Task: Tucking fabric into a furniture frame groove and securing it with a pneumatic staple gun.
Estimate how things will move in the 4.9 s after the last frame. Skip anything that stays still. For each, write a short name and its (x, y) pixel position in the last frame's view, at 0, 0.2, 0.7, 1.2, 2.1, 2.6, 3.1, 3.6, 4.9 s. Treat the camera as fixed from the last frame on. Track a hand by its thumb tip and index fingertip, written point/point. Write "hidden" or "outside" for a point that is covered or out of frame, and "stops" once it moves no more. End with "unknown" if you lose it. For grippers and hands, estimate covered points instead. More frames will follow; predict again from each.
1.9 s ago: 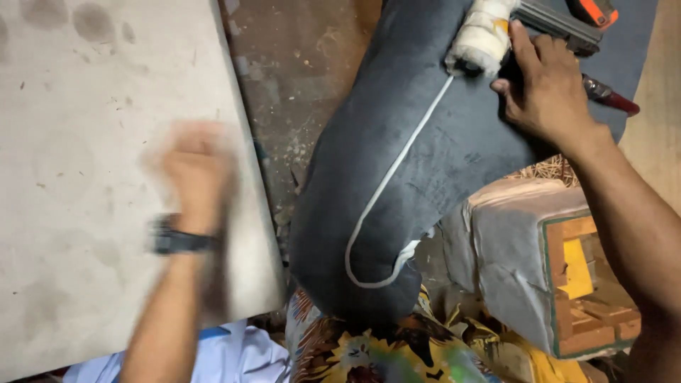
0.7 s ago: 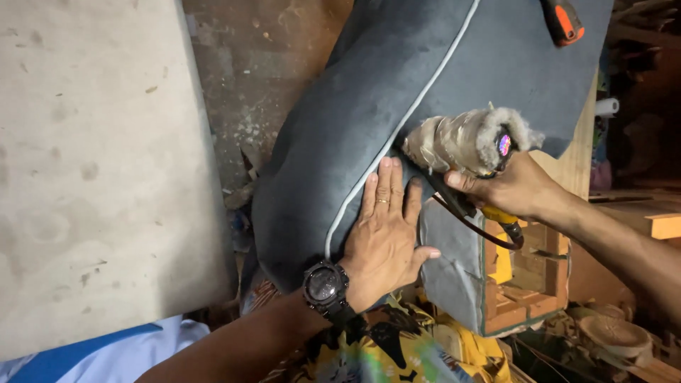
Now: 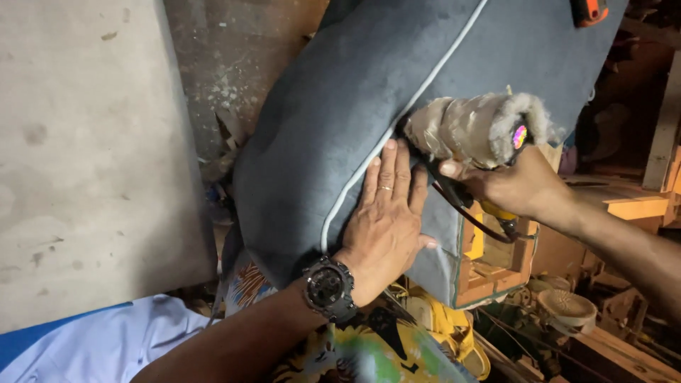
yellow pneumatic staple gun with padded head: (473, 149) (477, 145) (471, 155) (472, 160) (461, 164) (463, 175) (457, 167) (467, 193) (451, 196)
left hand: (439, 243)/(421, 164) (433, 240)/(418, 165) (430, 241)/(413, 170) (427, 244)/(409, 172) (424, 248)/(404, 175) (416, 253)/(398, 184) (414, 256)/(396, 183) (408, 269)/(392, 196) (399, 282)/(388, 207)
right hand: (442, 168)/(444, 163) (452, 169)/(470, 179) (446, 176)/(462, 192) (446, 180)/(455, 182) (431, 183)/(454, 190) (438, 196)/(445, 195) (430, 188)/(447, 187) (443, 215)/(450, 199) (424, 219)/(423, 197)

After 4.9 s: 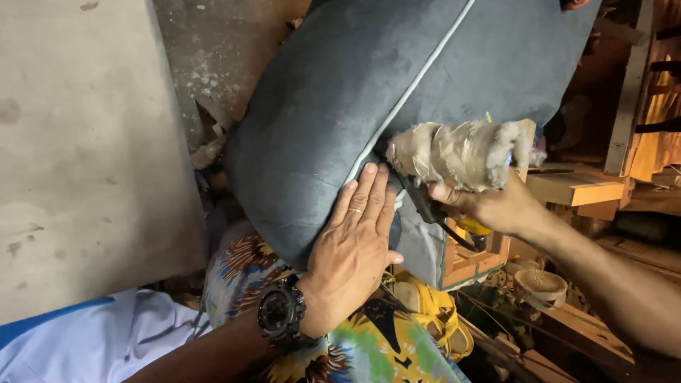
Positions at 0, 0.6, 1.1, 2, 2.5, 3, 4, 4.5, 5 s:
yellow pneumatic staple gun with padded head: (455, 170) (455, 162) (456, 178) (571, 13) outside stops
screwdriver with orange and black handle: (575, 3) hidden hidden hidden hidden (611, 64) (510, 161) (482, 190) (466, 212)
left hand: (404, 258)/(394, 184) (404, 260)/(393, 184) (397, 272)/(391, 194) (401, 264)/(393, 196) (433, 229)/(421, 213) (395, 141)/(357, 96) (440, 47)/outside (410, 95)/(384, 12) (362, 182)/(343, 125)
right hand: (430, 193)/(425, 174) (450, 199)/(433, 168) (447, 219)/(449, 203) (533, 42)/(573, 37) unknown

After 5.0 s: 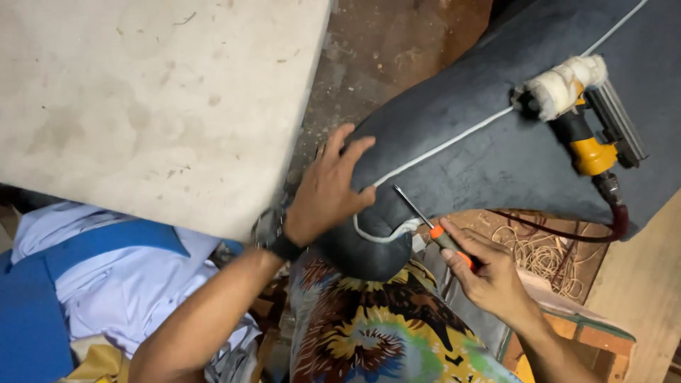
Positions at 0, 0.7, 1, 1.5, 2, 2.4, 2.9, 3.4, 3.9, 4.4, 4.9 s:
screwdriver with orange and black handle: (436, 232) (431, 223) (436, 222) (423, 224) (425, 221) (506, 190) (431, 220) (421, 222) (420, 225) (411, 231) (405, 243)
left hand: (372, 191)/(371, 145) (373, 182)/(364, 149) (375, 183)/(363, 148) (375, 178)/(365, 144) (374, 177)/(369, 143) (374, 182)/(377, 162) (357, 200)/(340, 172) (365, 195)/(348, 171) (359, 196)/(343, 173) (355, 198)/(339, 170) (352, 197)/(337, 168)
right hand: (445, 255)/(447, 219) (449, 241)/(434, 213) (454, 240)/(438, 212) (437, 244)/(433, 210) (436, 239)/(430, 215) (515, 228)/(511, 221) (459, 235)/(444, 216) (444, 238)/(419, 210) (442, 237)/(417, 212) (431, 249)/(411, 218) (421, 260)/(413, 232)

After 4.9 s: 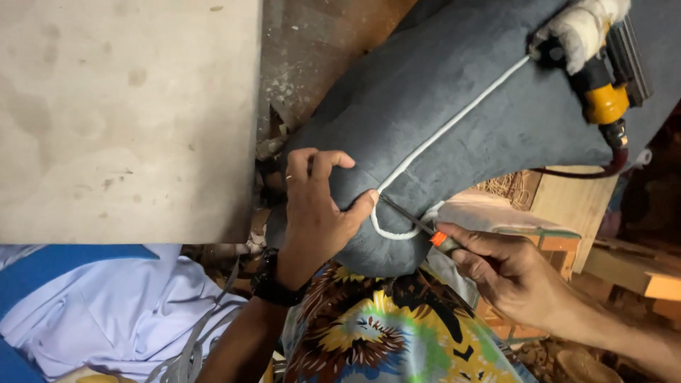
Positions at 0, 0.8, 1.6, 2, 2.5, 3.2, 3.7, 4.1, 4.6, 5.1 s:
screwdriver with orange and black handle: (437, 238) (436, 227) (419, 225) (426, 229) (430, 227) (422, 222) (436, 211) (434, 210) (417, 224) (411, 220)
left hand: (370, 197)/(347, 166) (373, 197)/(350, 169) (379, 192)/(354, 166) (403, 196)/(408, 182) (396, 184)/(400, 189) (380, 188)/(378, 191) (366, 194)/(367, 196) (366, 193)/(369, 192) (369, 191)/(369, 187) (367, 192)/(368, 186)
right hand: (462, 258)/(442, 223) (474, 244)/(441, 211) (459, 243)/(447, 214) (464, 243)/(444, 211) (467, 238)/(438, 212) (465, 241)/(438, 208) (473, 236)/(439, 212) (466, 233)/(443, 233) (441, 250)/(429, 224) (441, 242)/(432, 218)

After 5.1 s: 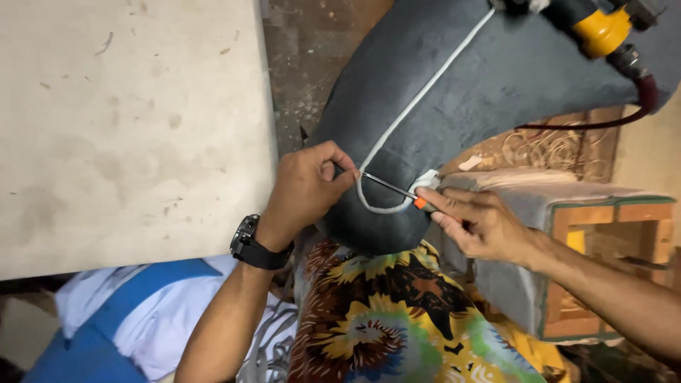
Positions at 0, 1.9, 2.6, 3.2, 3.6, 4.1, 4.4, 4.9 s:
yellow pneumatic staple gun with padded head: (580, 17) (580, 17) (580, 17) (547, 62) (482, 170) (476, 163) (469, 167) (462, 182)
screwdriver with orange and black handle: (418, 201) hidden outside outside outside hidden hidden hidden
left hand: (351, 176)/(350, 171) (385, 152)/(368, 170) (367, 151)/(386, 146) (357, 162)/(361, 142) (357, 159)/(357, 124) (353, 155)/(353, 117) stops
right hand: (439, 214)/(423, 192) (530, 39)/(522, 43) (554, 40)/outside (529, 111)/(561, 24) (463, 204)/(492, 199) (456, 203)/(480, 186) (449, 212)/(466, 188) (434, 209)/(453, 204)

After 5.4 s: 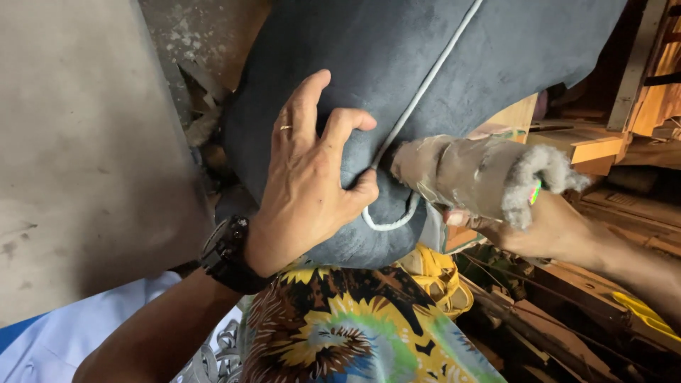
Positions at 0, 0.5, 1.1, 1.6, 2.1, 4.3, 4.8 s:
yellow pneumatic staple gun with padded head: (477, 183) (480, 206) (475, 189) (482, 202) (476, 207) (469, 17) (469, 17)
screwdriver with orange and black handle: hidden hidden hidden hidden hidden (449, 137) (358, 199)
left hand: (364, 175)/(367, 129) (381, 183)/(373, 128) (369, 180)/(371, 129) (372, 184)/(371, 131) (374, 195)/(374, 128) (305, 236)/(260, 211) (306, 258)/(267, 232)
right hand: (492, 215)/(470, 210) (461, 236)/(500, 239) (456, 228)/(456, 200) (466, 222)/(462, 199) (473, 207)/(471, 169) (463, 188)/(428, 174) (411, 228)/(372, 208)

